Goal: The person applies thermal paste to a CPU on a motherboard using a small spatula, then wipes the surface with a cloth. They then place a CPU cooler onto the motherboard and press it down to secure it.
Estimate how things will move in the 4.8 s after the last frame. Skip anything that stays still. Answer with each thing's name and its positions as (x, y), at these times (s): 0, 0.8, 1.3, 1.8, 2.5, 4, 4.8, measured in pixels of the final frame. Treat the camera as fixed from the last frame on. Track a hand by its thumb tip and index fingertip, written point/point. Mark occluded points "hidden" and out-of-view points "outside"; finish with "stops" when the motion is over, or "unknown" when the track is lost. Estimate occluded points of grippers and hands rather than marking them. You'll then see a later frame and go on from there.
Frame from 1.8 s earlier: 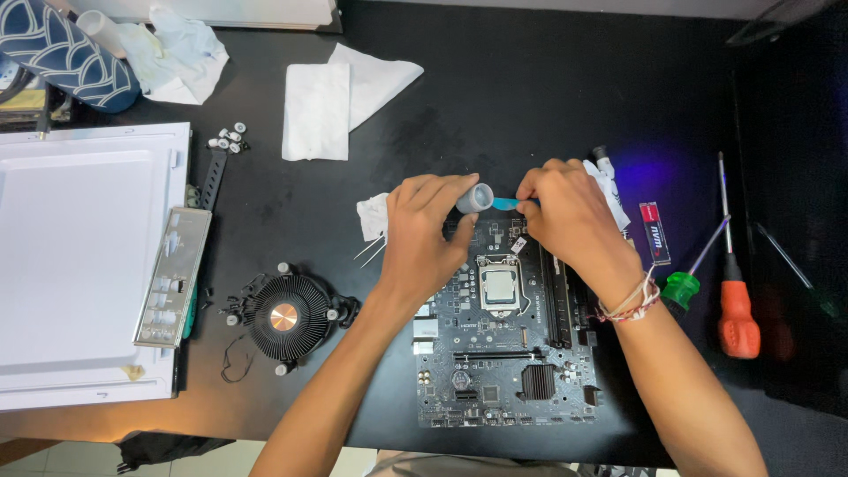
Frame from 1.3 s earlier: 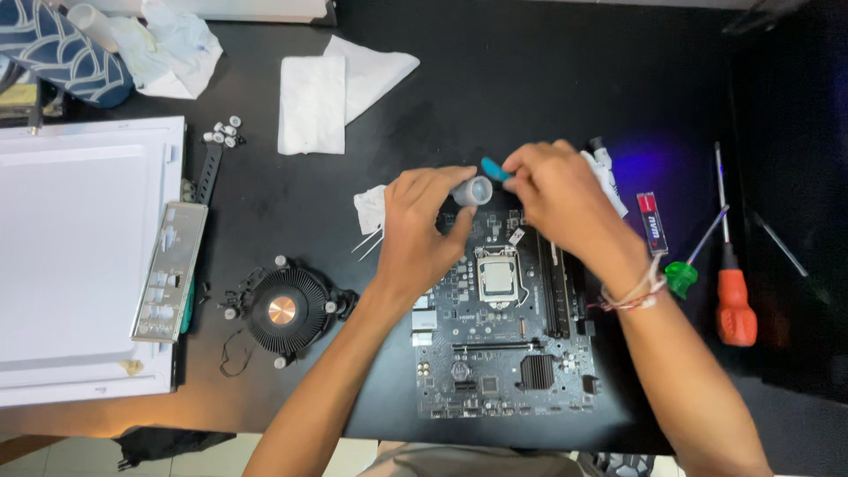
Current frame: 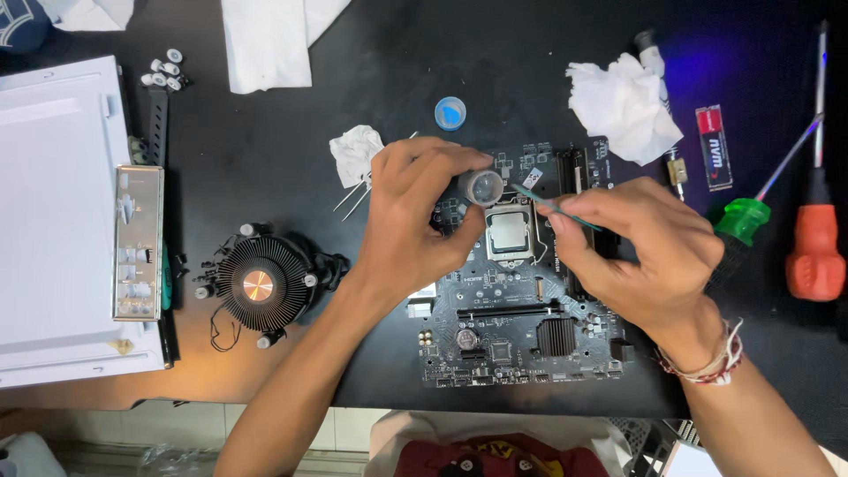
small grey thermal paste jar: (482, 187) (488, 201) (491, 201) (494, 201) (499, 204) (507, 206) (501, 211)
left hand: (469, 205)/(486, 168) (486, 189)/(480, 186) (477, 193)/(482, 184) (479, 196)/(490, 185) (480, 208)/(493, 184) (490, 204)/(503, 191) (494, 221)/(507, 187)
right hand: (553, 209)/(571, 200) (553, 218)/(559, 205) (548, 225)/(554, 220) (547, 225)/(557, 230) (551, 223)/(558, 226) (575, 201)/(552, 226) (579, 196)/(561, 222)

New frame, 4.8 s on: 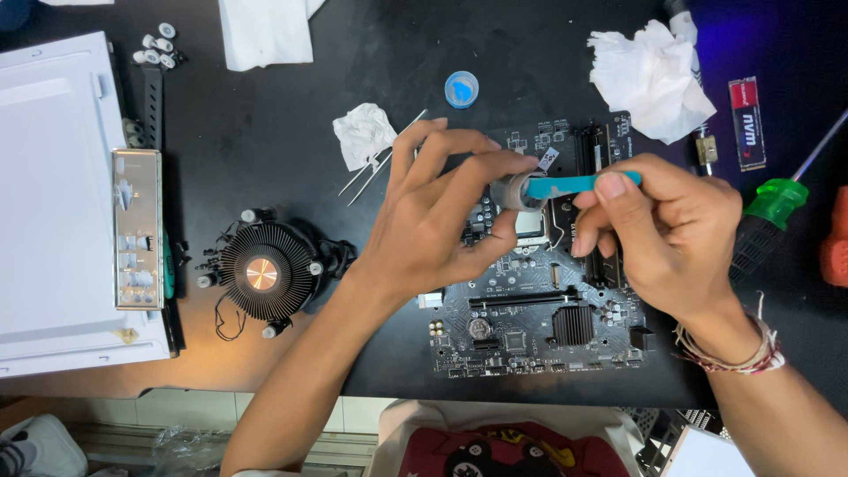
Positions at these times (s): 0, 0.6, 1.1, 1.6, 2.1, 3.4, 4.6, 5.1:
small grey thermal paste jar: (518, 191) (522, 194) (523, 197) (526, 193) (525, 193) (519, 182) (508, 167) (508, 188)
teal plastic spatula: (579, 184) (586, 177) (592, 177) (598, 175) (594, 180) (601, 182) (570, 194) (560, 198)
left hand: (509, 202)/(524, 164) (526, 214)/(520, 172) (526, 221)/(512, 187) (516, 220)/(536, 170) (510, 210)/(539, 170) (517, 206)/(515, 162) (503, 195)/(498, 150) (512, 219)/(509, 167)
right hand: (604, 173)/(581, 203) (613, 167)/(587, 192) (616, 166)/(593, 192) (626, 162)/(600, 184) (619, 168)/(596, 191) (645, 169)/(618, 205) (600, 184)/(587, 181) (585, 186)/(567, 187)

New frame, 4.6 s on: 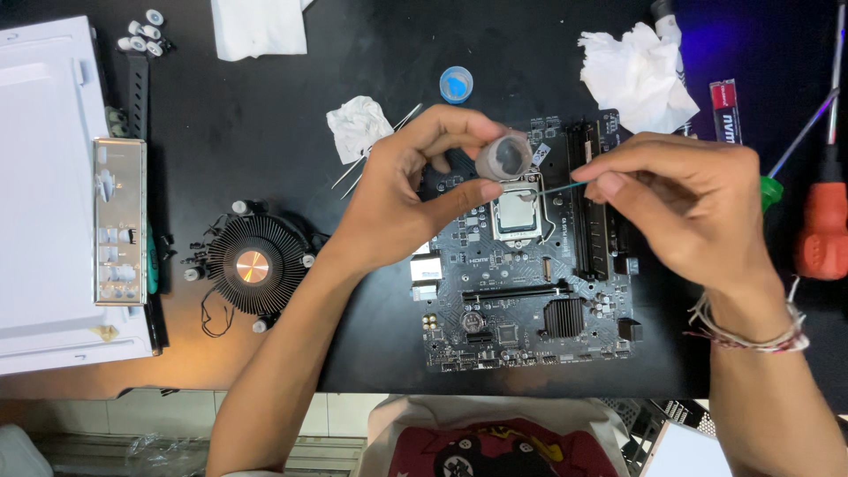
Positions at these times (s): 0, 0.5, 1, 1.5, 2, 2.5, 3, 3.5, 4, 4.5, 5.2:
small grey thermal paste jar: (505, 158) (504, 179) (501, 174) (503, 177) (498, 164) (498, 169) stops
teal plastic spatula: (563, 187) (554, 191) (550, 193) (546, 183) (528, 187) (530, 182) (526, 182) (531, 177) (532, 175) (541, 173) (545, 181)
left hand: (500, 186)/(496, 140) (508, 210)/(506, 157) (504, 202)/(495, 159) (507, 200)/(502, 162) (502, 195)/(491, 154) (500, 197)/(494, 161) stops
right hand: (593, 177)/(580, 174) (578, 179)/(560, 180) (577, 177)/(557, 184) (582, 155)/(556, 173) (565, 157)/(538, 175) (564, 152)/(534, 168) (545, 157)/(528, 157) (548, 158)/(535, 146) (548, 155)/(539, 143) (562, 150)/(544, 143) (550, 159)/(553, 153)

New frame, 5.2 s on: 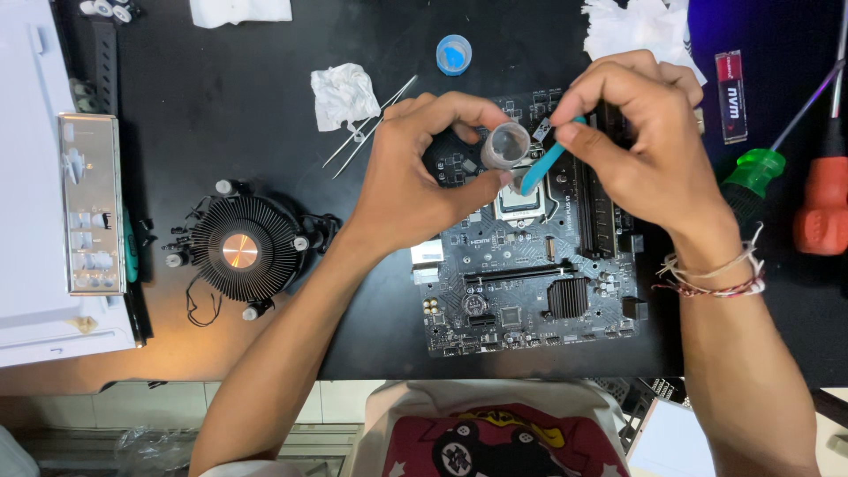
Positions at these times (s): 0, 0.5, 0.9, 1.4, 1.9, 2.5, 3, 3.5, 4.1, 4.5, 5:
teal plastic spatula: (550, 156) (543, 162) (543, 159) (548, 157) (541, 152) (540, 151) (544, 146) (543, 158) (542, 161) (540, 164) (528, 166)
right hand: (556, 133)/(559, 126) (551, 142)/(551, 136) (553, 138)/(550, 133) (564, 133)/(557, 135) (553, 119)/(571, 124) (555, 120)/(568, 129) (567, 112)/(580, 126) (561, 126)/(577, 137) (558, 127)/(578, 133) (544, 134)/(559, 116) (530, 135)/(543, 123)

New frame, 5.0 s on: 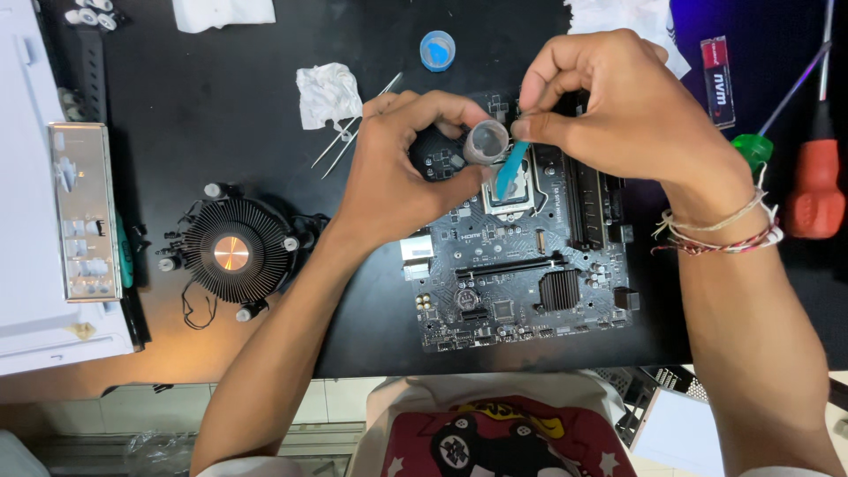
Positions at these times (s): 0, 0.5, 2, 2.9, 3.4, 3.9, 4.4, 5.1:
teal plastic spatula: (514, 159) (513, 159) (531, 141) (537, 134) (533, 152) (539, 153) (533, 147) (522, 139)
right hand: (515, 128)/(527, 116) (521, 127)/(528, 116) (540, 106)/(569, 106) (549, 94)/(586, 96) (536, 117)/(570, 118) (543, 115)/(576, 115) (540, 109)/(577, 109) (531, 104)/(567, 106)

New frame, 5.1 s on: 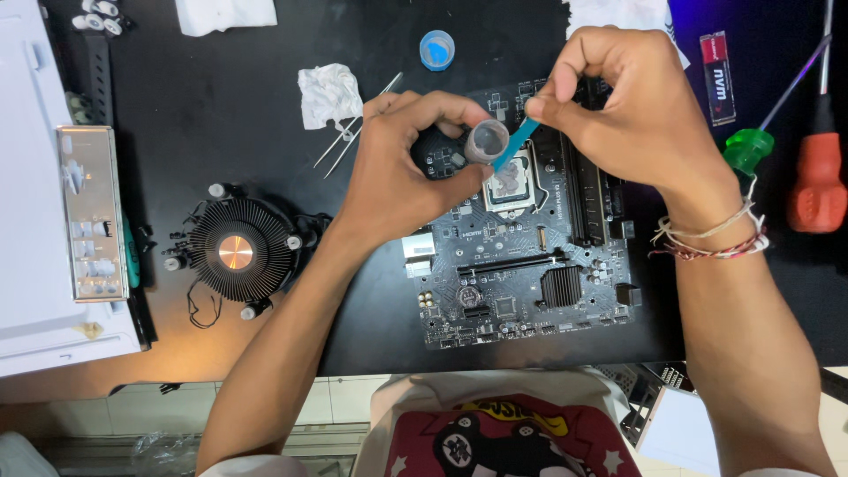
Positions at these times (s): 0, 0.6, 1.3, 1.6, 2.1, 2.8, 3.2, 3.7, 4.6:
teal plastic spatula: (521, 136) (535, 140) (534, 150) (531, 151) (529, 151) (533, 147) (521, 142) (523, 133) (519, 149)
right hand: (530, 102)/(565, 103) (544, 102)/(580, 103) (541, 112)/(582, 111) (538, 115)/(578, 114) (536, 115)/(575, 115) (543, 109)/(588, 107) (532, 106)/(576, 108) (537, 99)/(586, 101) (529, 117)/(581, 115)

